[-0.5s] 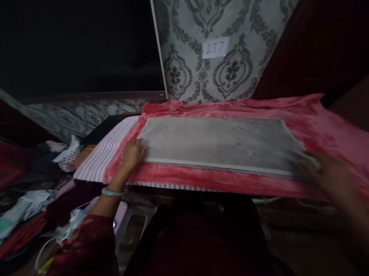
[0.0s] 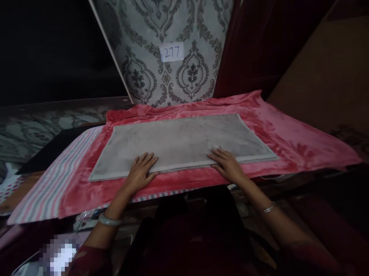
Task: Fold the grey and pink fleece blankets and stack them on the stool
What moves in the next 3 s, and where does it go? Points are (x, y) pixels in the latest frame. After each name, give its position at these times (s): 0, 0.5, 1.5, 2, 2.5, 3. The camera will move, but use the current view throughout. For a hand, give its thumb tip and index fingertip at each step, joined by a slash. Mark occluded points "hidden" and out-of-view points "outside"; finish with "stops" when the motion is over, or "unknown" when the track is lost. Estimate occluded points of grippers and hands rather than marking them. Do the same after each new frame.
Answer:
grey fleece blanket: (180, 143) (165, 141) (173, 139) (165, 140) (169, 136) (170, 137)
left hand: (157, 171)/(158, 158) (156, 167)/(160, 163) (167, 152)/(168, 152) (204, 148)/(207, 142) (216, 148)/(223, 138) (218, 151)/(229, 140)
right hand: (212, 164)/(206, 155) (210, 159)/(203, 156) (240, 142)/(235, 136) (231, 143)/(229, 134) (231, 123)/(231, 117) (233, 113)/(234, 114)

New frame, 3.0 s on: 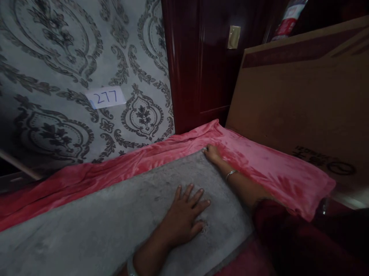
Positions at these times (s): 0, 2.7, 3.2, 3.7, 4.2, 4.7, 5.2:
grey fleece blanket: (124, 219) (152, 226) (156, 239) (157, 238) (158, 236) (146, 268) (140, 255)
left hand: (202, 227)/(211, 202) (12, 242)/(16, 242) outside outside outside outside outside
right hand: (204, 150)/(205, 150) outside/(72, 272) outside/(79, 267) outside/(74, 271) outside outside outside

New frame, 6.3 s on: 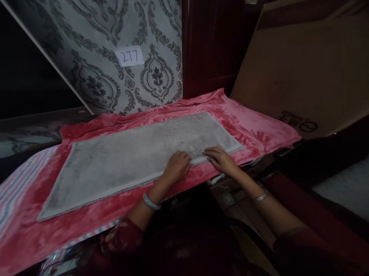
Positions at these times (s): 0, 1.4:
left hand: (189, 165)/(190, 164) (176, 156)/(177, 145)
right hand: (207, 157)/(201, 154) (208, 142)/(209, 133)

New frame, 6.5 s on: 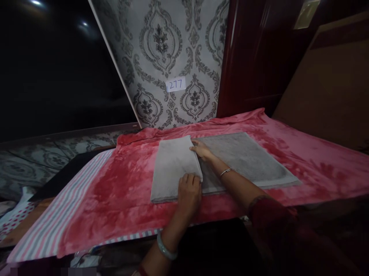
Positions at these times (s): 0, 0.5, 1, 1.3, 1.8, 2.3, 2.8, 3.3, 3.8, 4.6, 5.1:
left hand: (197, 184)/(199, 184) (200, 189)/(204, 186) (202, 189)/(206, 186) (204, 196)/(208, 192) (184, 191)/(185, 175) (186, 193)/(187, 177) (186, 195)/(183, 178) (184, 194)/(183, 177) (197, 204)/(196, 187) (173, 204)/(175, 190) (170, 209)/(174, 192)
right hand: (190, 151)/(188, 144) (192, 152)/(193, 143) (190, 152)/(190, 141) (182, 162)/(184, 151) (173, 163)/(167, 156) (183, 150)/(181, 144) (163, 165)/(158, 158) (168, 147)/(166, 143) (183, 179)/(174, 172) (164, 180)/(156, 175) (168, 149)/(166, 144)

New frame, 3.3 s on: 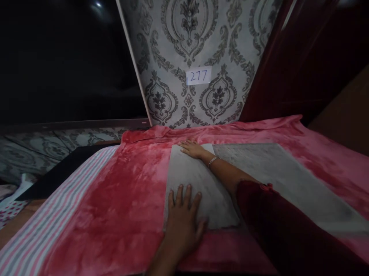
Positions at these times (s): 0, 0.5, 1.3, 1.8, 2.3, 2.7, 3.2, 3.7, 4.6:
grey fleece blanket: (243, 180) (246, 184) (249, 185) (244, 180) (233, 177) (235, 177) (240, 181) (235, 179) (245, 184)
left hand: (203, 219)/(202, 195) (225, 241)/(223, 216) (191, 235)/(194, 215) (185, 236)/(192, 216) (182, 225)/(190, 211) (184, 226)/(191, 210) (214, 203)/(215, 188) (230, 200)/(227, 182) (246, 220)/(246, 220)
right hand: (181, 150)/(179, 144) (203, 197)/(190, 186) (178, 197)/(167, 187) (181, 153)/(178, 146) (183, 165)/(182, 150) (219, 154)/(218, 146) (249, 177)/(245, 163) (277, 174)/(274, 163) (288, 224)/(276, 219)

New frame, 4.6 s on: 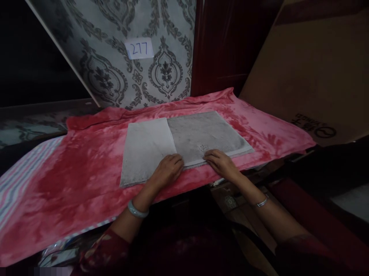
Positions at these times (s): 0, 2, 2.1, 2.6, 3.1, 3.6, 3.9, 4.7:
grey fleece blanket: (182, 143) (174, 143) (176, 142) (178, 141) (179, 142) (187, 145) (184, 146) (183, 143)
left hand: (183, 166)/(183, 167) (174, 190)/(169, 172) (172, 190)/(167, 172) (159, 183)/(152, 166) (157, 182)/(152, 166) (153, 179)/(152, 168) (136, 190)/(141, 186) (128, 181)/(134, 180)
right hand: (206, 160)/(201, 160) (144, 132)/(144, 128) (141, 132)/(140, 127) (129, 141)/(126, 137) (130, 135)/(129, 127) (152, 145)/(152, 137) (130, 168)/(124, 158) (141, 166)/(130, 162)

